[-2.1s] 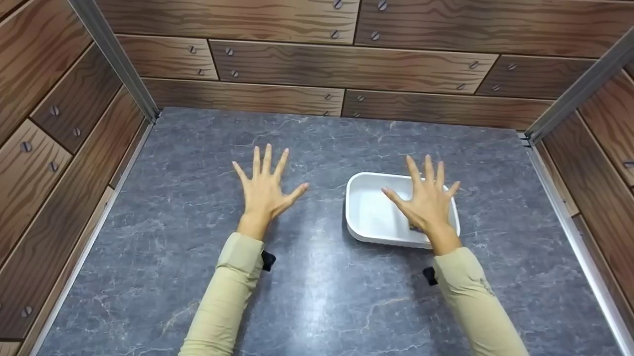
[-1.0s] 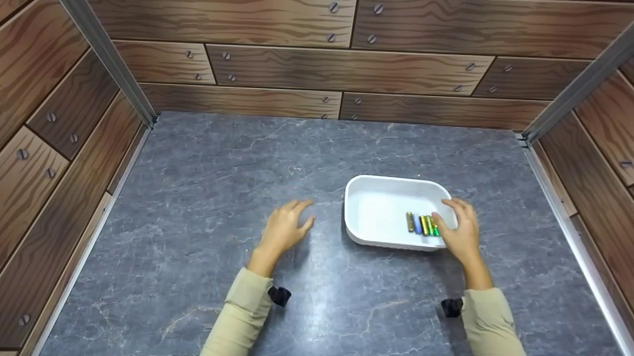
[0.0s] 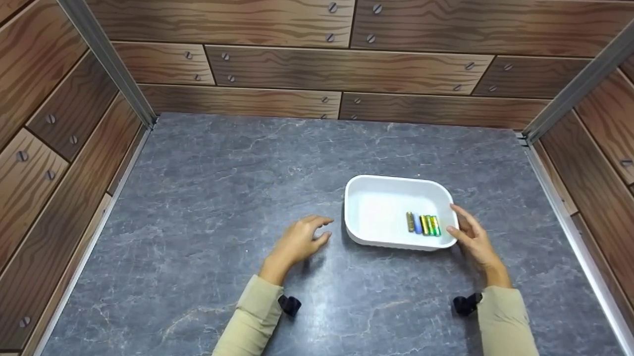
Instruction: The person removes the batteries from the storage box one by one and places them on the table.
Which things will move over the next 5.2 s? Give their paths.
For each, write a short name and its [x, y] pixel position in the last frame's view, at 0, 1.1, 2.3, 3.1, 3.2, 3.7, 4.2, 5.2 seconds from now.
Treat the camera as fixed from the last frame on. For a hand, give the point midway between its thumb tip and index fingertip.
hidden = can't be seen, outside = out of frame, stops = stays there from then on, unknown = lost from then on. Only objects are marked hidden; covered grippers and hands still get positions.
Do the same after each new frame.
white plastic storage box: [401, 213] [389, 210] [382, 209] stops
thin black and gold battery: [410, 222] [410, 222] [410, 222] [392, 218] [393, 217] [395, 217] [391, 215] [380, 208]
left hand: [342, 230] [371, 220] [394, 220] [396, 221] [395, 223] [397, 225] [397, 222] [388, 213]
right hand: [453, 221] [443, 222] [435, 218] stops

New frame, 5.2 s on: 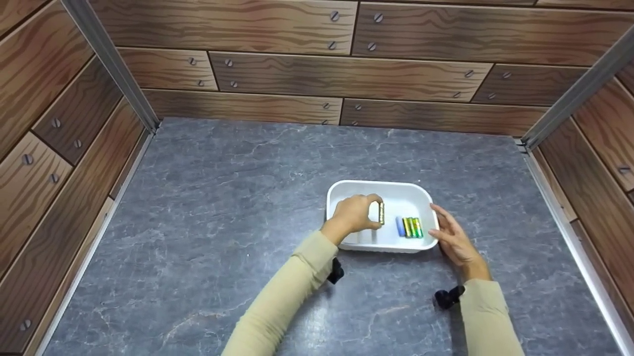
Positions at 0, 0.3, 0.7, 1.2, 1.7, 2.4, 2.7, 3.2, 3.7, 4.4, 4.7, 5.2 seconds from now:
thin black and gold battery: [381, 213] [375, 214] [355, 209] [336, 207] [320, 209] [309, 210] [306, 213] [301, 215] stops
left hand: [389, 218] [382, 219] [364, 215] [345, 213] [330, 214] [319, 215] [317, 218] [312, 221] [312, 220] [312, 218] [314, 213] [322, 207]

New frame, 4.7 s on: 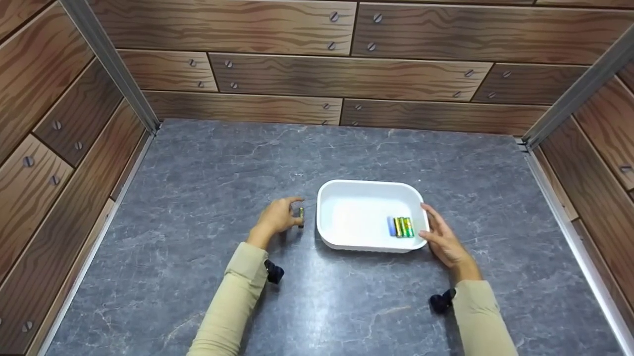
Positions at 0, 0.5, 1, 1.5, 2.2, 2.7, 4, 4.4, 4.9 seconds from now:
left hand: [314, 213] [323, 207] [345, 206] [365, 215] [383, 222] [394, 225] [397, 229] [394, 232] [397, 226]

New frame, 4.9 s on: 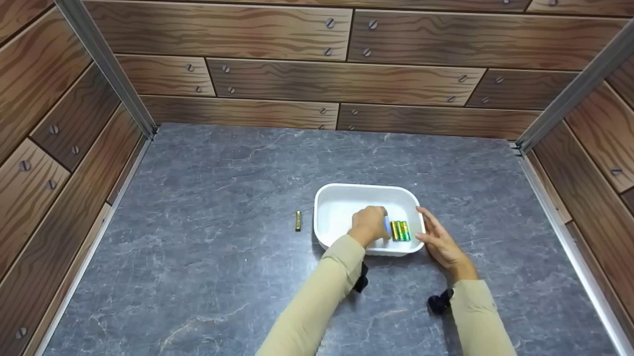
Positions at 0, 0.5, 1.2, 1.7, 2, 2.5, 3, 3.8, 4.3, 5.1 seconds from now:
blue battery: [387, 225] [390, 220] [387, 215] [380, 213] [372, 213] [361, 219] [346, 221] [316, 218] [303, 218] [294, 219]
left hand: [394, 230] [398, 226] [396, 221] [389, 218] [382, 219] [371, 224] [357, 226] [327, 222] [315, 222] [306, 223]

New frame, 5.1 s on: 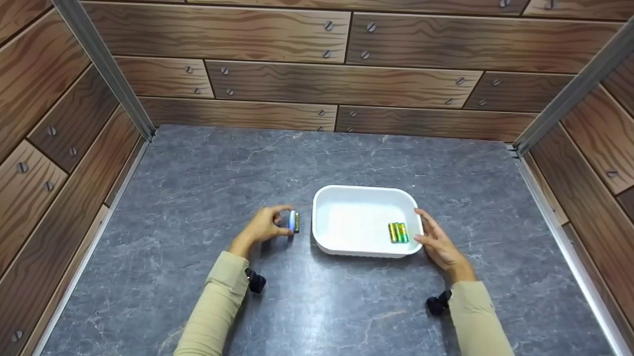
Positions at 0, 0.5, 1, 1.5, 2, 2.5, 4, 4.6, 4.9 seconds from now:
left hand: [304, 225] [302, 226] [301, 225] [308, 217] [323, 212] [347, 217] [386, 234] stops

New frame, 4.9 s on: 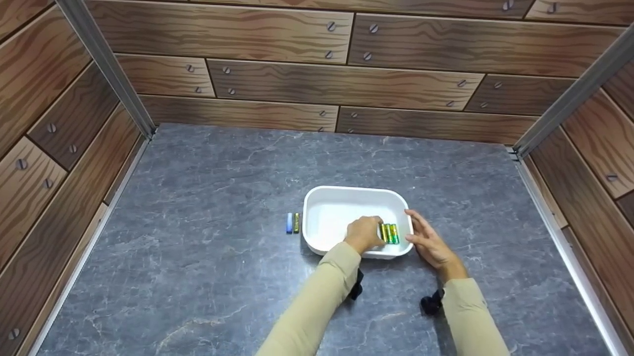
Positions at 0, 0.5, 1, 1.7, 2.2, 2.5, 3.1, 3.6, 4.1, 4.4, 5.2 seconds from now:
gold and black battery: [383, 232] [382, 232] [383, 226] [381, 220] [376, 217] [372, 216] [357, 217] [341, 217] [325, 217] [313, 217] [296, 218]
left hand: [390, 238] [388, 237] [391, 232] [388, 224] [383, 222] [381, 221] [365, 222] [349, 222] [335, 222] [324, 221] [309, 222]

